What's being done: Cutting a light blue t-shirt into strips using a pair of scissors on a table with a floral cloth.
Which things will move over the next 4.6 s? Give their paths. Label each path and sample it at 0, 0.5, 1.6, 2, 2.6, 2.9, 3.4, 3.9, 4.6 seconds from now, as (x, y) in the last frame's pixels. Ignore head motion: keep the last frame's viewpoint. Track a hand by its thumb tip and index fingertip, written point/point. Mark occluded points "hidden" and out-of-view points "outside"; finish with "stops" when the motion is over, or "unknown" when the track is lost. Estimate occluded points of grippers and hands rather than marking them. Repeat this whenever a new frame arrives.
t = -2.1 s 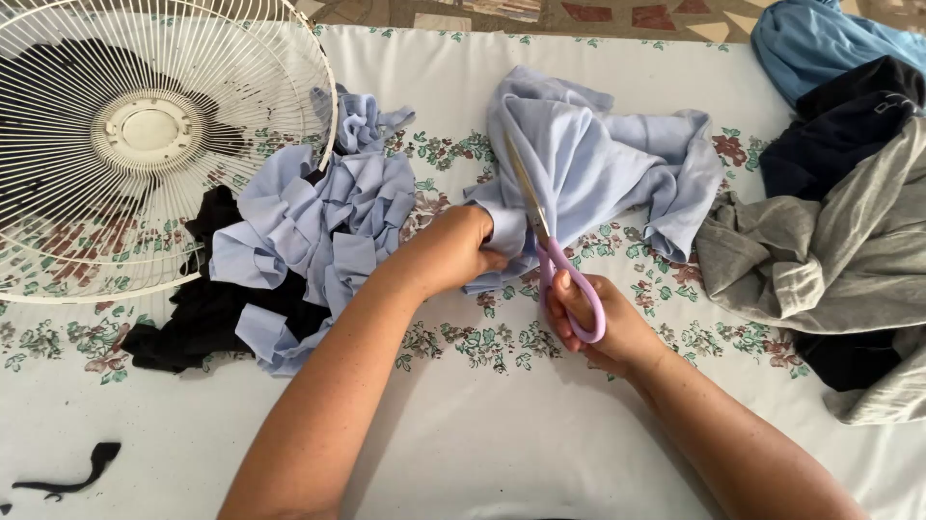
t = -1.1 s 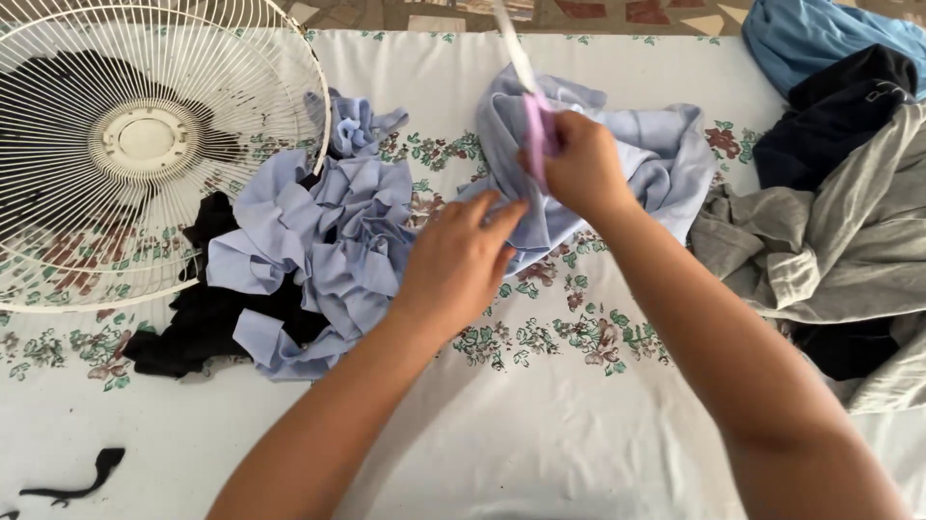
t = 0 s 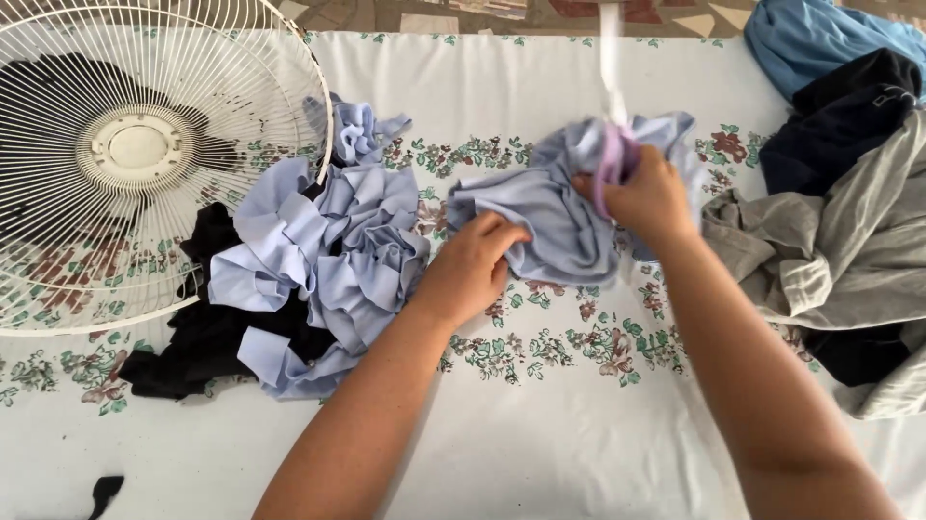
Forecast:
scissors with lilac handles: (615, 123) (783, 110) (565, 252) (541, 248) (550, 254) (554, 249) (582, 227) (572, 236) (589, 232)
light blue t-shirt with crest: (572, 202) (577, 150) (598, 166) (600, 163) (599, 165) (596, 165) stops
left hand: (502, 261)/(526, 239) (471, 210)/(468, 197) (517, 257)/(519, 235) (524, 257)/(522, 245) (520, 268)/(520, 216) (490, 232)/(490, 207) (536, 275)/(527, 252) (532, 264)/(520, 257) (511, 261)/(516, 226)
right hand: (582, 175)/(621, 164) (700, 130)/(720, 123) (561, 264)/(565, 248) (539, 265)/(547, 255) (549, 269)/(551, 265) (545, 276)/(544, 259) (557, 265)/(562, 259) (552, 271)/(554, 255) (566, 273)/(570, 259)

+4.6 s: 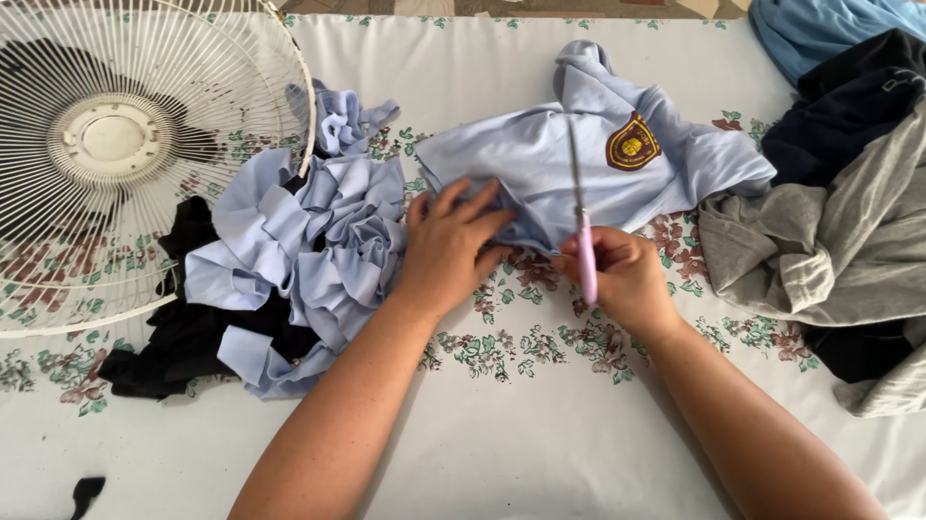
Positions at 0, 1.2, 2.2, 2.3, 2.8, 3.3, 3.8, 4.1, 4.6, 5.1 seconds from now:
scissors with lilac handles: (583, 224) (506, 333) (554, 317) (556, 325) (553, 343) (518, 318) (512, 319) (510, 325) (512, 316) (506, 318)
light blue t-shirt with crest: (590, 162) (577, 184) (575, 162) (574, 162) (587, 174) (574, 172) (554, 172) stops
left hand: (503, 255)/(509, 219) (461, 280)/(450, 299) (465, 178)/(478, 165) (468, 161)/(479, 144) (479, 184)/(493, 159) (474, 224)/(470, 190) (454, 241)/(445, 188) (470, 246)/(452, 188) (479, 250)/(452, 187) (475, 258)/(454, 195)
right hand: (559, 266)/(564, 252) (537, 331)/(534, 319) (574, 355)/(550, 374) (579, 365)/(551, 387) (599, 383)/(539, 415) (538, 347)/(514, 384) (533, 356)/(515, 393) (526, 358)/(518, 403) (532, 354)/(512, 390) (526, 355)/(516, 397)

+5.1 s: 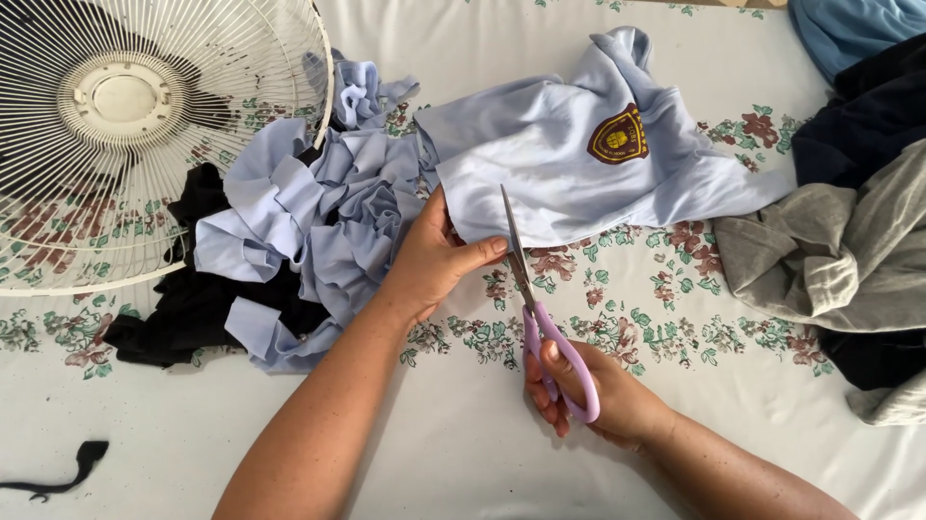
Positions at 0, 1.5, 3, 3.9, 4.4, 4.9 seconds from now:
scissors with lilac handles: (530, 303) (562, 182) (590, 246) (551, 310) (547, 308) (545, 293)
light blue t-shirt with crest: (586, 156) (595, 150) (604, 175) (593, 167) (595, 168) (602, 167)
left hand: (504, 240)/(484, 175) (501, 233)/(495, 215) (555, 261)/(551, 253) (454, 181)/(487, 177) (506, 241)/(499, 174) (533, 267)/(527, 191)
right hand: (549, 341)/(534, 384) (537, 239)/(542, 243) (619, 302)/(643, 247) (571, 350)/(560, 386) (576, 345)/(545, 375) (554, 337)/(551, 366)

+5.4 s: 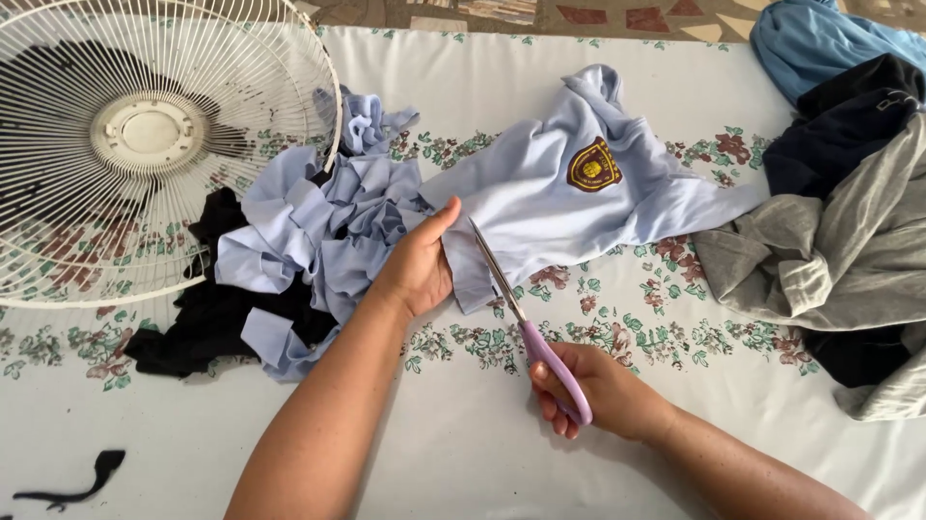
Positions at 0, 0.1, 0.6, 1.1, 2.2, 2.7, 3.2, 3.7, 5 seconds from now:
scissors with lilac handles: (524, 322) (524, 322) (535, 307) (534, 303) (532, 310) (535, 299) (542, 291) (541, 295) (534, 295)
left hand: (449, 197)/(493, 203) (455, 203)/(487, 199) (515, 258)/(518, 212) (518, 268)/(517, 210) (477, 217)/(495, 183) (504, 251)/(508, 199) (518, 283)/(526, 217) (493, 241)/(509, 209) (482, 199)/(494, 191)
right hand: (531, 362)/(539, 387) (532, 360)/(546, 393) (547, 348)/(536, 373) (542, 350)/(549, 379) (543, 346)/(532, 374) (543, 339)/(537, 368) (556, 328)/(543, 362) (552, 335)/(555, 371) (545, 337)/(557, 370)

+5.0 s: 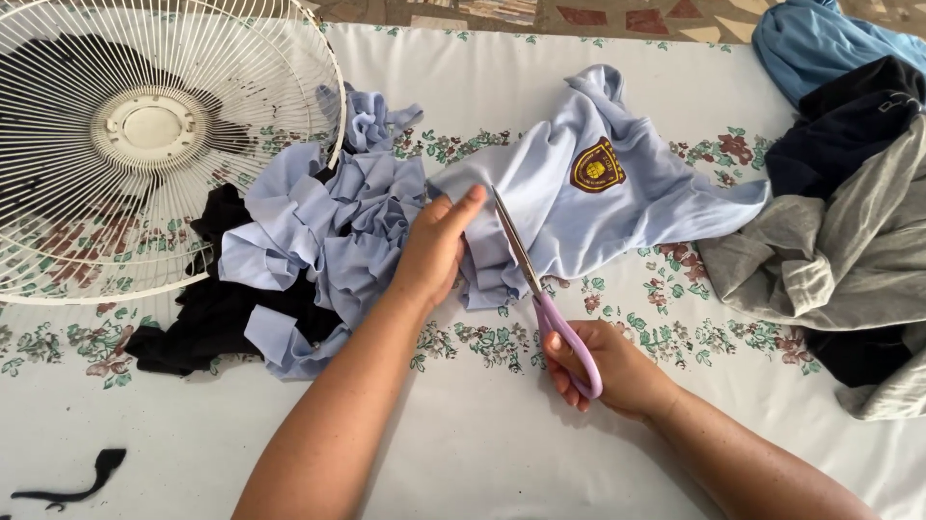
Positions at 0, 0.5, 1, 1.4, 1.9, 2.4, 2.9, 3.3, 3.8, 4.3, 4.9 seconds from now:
left hand: (487, 197)/(497, 189) (521, 239)/(510, 199) (518, 240)/(514, 210) (490, 212)/(491, 191) (511, 237)/(506, 197) (518, 242)/(514, 210) (501, 228)/(496, 190) (508, 238)/(507, 197) (511, 241)/(511, 209) (489, 215)/(492, 192) (497, 219)/(501, 198)
right hand: (547, 335)/(559, 368) (560, 323)/(565, 356) (563, 318)/(559, 354) (552, 327)/(567, 362) (556, 324)/(570, 361) (565, 322)/(564, 357) (561, 330)/(567, 362) (556, 331)/(569, 369) (572, 330)/(570, 367) (552, 334)/(566, 369) (558, 328)/(566, 362)

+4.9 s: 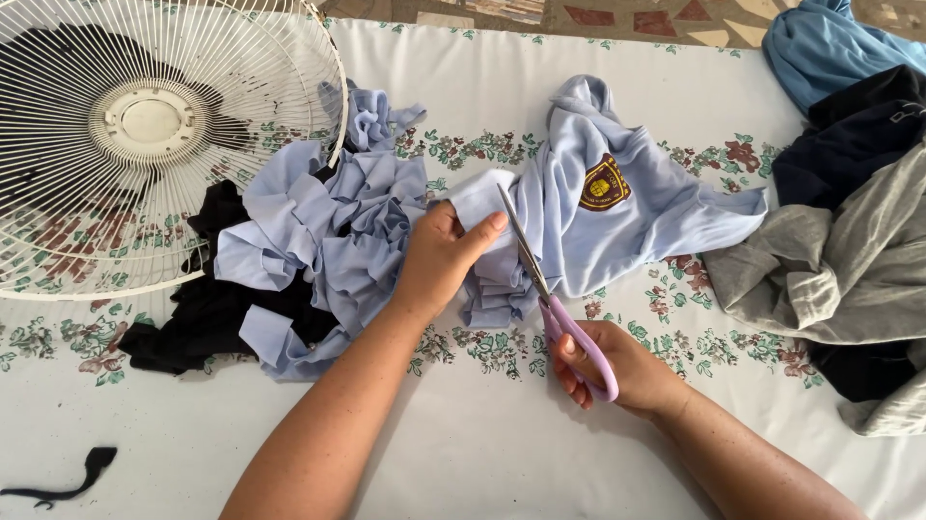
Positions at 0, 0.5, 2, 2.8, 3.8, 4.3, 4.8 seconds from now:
scissors with lilac handles: (546, 296) (549, 292) (555, 291) (583, 302) (744, 108) (635, 222) (568, 330)
light blue t-shirt with crest: (608, 195) (608, 197) (604, 197) (598, 197) (581, 137) (566, 161) (582, 167)
left hand: (504, 225)/(508, 204) (518, 235)/(509, 217) (524, 269)/(521, 217) (491, 223)/(486, 180) (467, 195)/(491, 205) (474, 199)/(499, 204) (498, 241)/(495, 189)
right hand: (563, 337)/(569, 371) (567, 327)/(568, 367) (575, 332)/(567, 366) (609, 352)/(608, 357) (667, 131)/(670, 122) (633, 272)/(627, 280) (614, 376)/(591, 405)

